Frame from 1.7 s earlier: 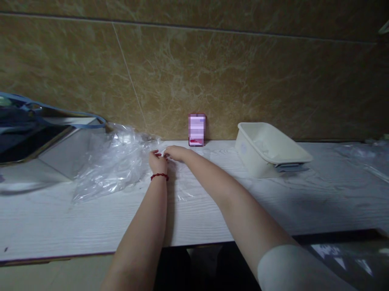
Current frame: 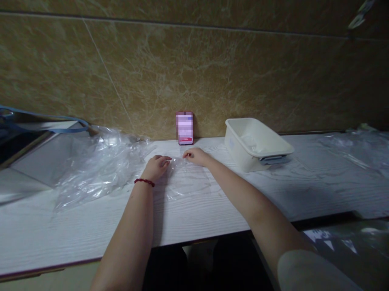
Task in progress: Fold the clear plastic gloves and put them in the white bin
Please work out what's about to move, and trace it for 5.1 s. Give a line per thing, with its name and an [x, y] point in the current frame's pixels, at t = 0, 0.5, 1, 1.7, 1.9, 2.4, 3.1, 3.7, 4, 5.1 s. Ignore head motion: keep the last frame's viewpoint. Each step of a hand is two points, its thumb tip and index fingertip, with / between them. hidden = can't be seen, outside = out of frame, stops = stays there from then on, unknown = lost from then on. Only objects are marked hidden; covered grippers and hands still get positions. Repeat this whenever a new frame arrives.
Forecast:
left hand: [168, 162]/[170, 159] [171, 163]/[173, 159] [171, 165]/[171, 157] [165, 162]/[172, 160] [167, 161]/[171, 162] [168, 160]/[170, 156] [170, 165]/[171, 161] [170, 169]/[170, 162] [170, 169]/[169, 162] [165, 160]/[165, 155]
right hand: [188, 158]/[183, 158] [181, 160]/[177, 159] [184, 159]/[182, 156] [183, 155]/[179, 153] [183, 156]/[178, 155] [182, 159]/[178, 156] [184, 159]/[179, 159] [186, 158]/[182, 159] [180, 164]/[175, 160] [187, 156]/[183, 150]

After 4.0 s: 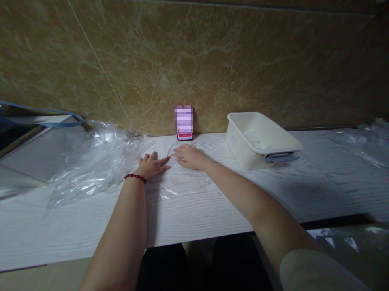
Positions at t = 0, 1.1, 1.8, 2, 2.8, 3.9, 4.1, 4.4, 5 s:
clear plastic glove: [182, 173] [182, 172] [181, 173] [181, 172] [183, 174] [189, 190] [188, 194] [186, 200] [189, 183]
left hand: [168, 166]/[168, 158] [163, 156]/[163, 151] [174, 162]/[171, 151] [170, 159]/[168, 148] [172, 198]/[174, 196] [175, 213]/[178, 210] [176, 223]/[179, 218] [171, 224]/[175, 212] [173, 183]/[172, 184]
right hand: [179, 160]/[173, 156] [185, 152]/[181, 146] [207, 196]/[200, 180] [207, 196]/[199, 181] [204, 192]/[202, 193] [214, 218]/[204, 190] [210, 211]/[197, 197] [210, 212]/[197, 208] [202, 173]/[204, 172]

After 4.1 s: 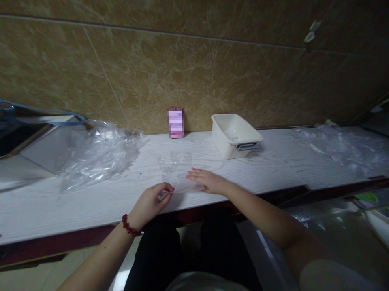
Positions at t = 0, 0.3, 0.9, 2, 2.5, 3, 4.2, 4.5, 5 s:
clear plastic glove: [179, 175] [178, 180] [180, 170] [182, 163] [182, 163] [184, 163] [184, 163] [182, 164] [190, 164]
left hand: [170, 194]/[173, 192] [167, 197]/[170, 189] [168, 169]/[167, 171] [166, 163]/[168, 160] [170, 161]/[170, 156] [180, 168]/[181, 159] [182, 160]/[179, 152] [173, 160]/[166, 153] [189, 167]/[186, 158]
right hand: [196, 188]/[187, 179] [197, 188]/[187, 186] [191, 162]/[192, 162] [192, 155]/[192, 154] [192, 156]/[192, 152] [192, 153]/[193, 149] [186, 160]/[190, 151] [189, 159]/[192, 151] [196, 156]/[200, 151]

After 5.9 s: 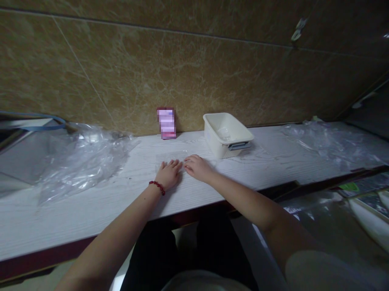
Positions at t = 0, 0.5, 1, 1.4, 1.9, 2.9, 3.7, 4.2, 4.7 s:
clear plastic glove: [182, 164] [174, 157] [177, 160] [178, 158] [180, 160] [177, 151] [177, 151] [176, 153] [178, 154]
left hand: [178, 173]/[182, 163] [169, 149]/[177, 145] [167, 158]/[172, 152] [166, 159]/[168, 154] [162, 154]/[167, 155] [168, 156]/[168, 150] [171, 157]/[170, 149] [168, 155]/[169, 150] [169, 161]/[169, 150]
right hand: [185, 169]/[183, 168] [187, 155]/[183, 149] [182, 154]/[183, 153] [184, 153]/[184, 151] [189, 154]/[191, 153] [187, 149]/[191, 145] [182, 154]/[183, 154] [182, 154]/[186, 153] [188, 148]/[188, 146]

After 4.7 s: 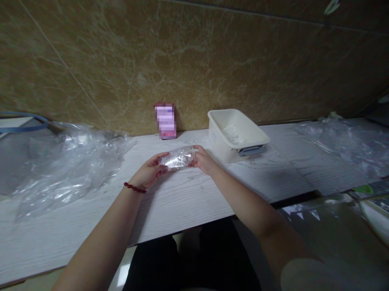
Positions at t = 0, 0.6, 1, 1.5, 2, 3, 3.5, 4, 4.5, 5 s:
clear plastic glove: [179, 158] [180, 161] [182, 163] [182, 163] [186, 159] [235, 131] [233, 136] stops
left hand: [168, 168]/[169, 154] [168, 161]/[169, 158] [172, 164]/[171, 154] [172, 168]/[172, 154] [173, 166]/[172, 153] [179, 164]/[182, 158] [180, 165]/[182, 160] [180, 165]/[183, 161] [180, 164]/[183, 160] [180, 163]/[181, 164]
right hand: [191, 152]/[191, 149] [186, 161]/[187, 154] [188, 152]/[189, 156] [190, 154]/[193, 156] [198, 148]/[200, 150] [238, 123]/[238, 124] [229, 133]/[233, 132] [233, 141]/[232, 140] [228, 116]/[227, 116] [174, 146]/[172, 148]

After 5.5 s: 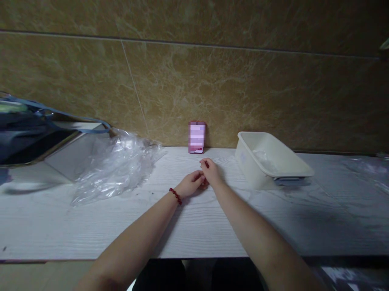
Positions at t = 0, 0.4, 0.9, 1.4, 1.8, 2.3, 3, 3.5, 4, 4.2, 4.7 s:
clear plastic glove: hidden [133, 160] [134, 158] [144, 162] [141, 164] [158, 170] [193, 188] [202, 186] [199, 188] [199, 190] [201, 161]
left hand: [207, 177]/[208, 177] [176, 165]/[180, 161] [143, 164]/[141, 161] [141, 153]/[137, 155] [132, 138]/[128, 144] [162, 138]/[153, 146] [185, 172]/[179, 172] [185, 158]/[181, 161] [185, 154]/[182, 154] [193, 158]/[193, 154] [190, 126]/[188, 127]
right hand: [202, 162]/[200, 163] [203, 162]/[200, 163] [202, 162]/[200, 163] [202, 162]/[200, 163] [202, 162]/[200, 163] [192, 166]/[193, 161] [201, 161]/[201, 161] [202, 165]/[210, 146] [208, 160]/[211, 142] [200, 147]/[200, 142] [217, 120]/[218, 120]

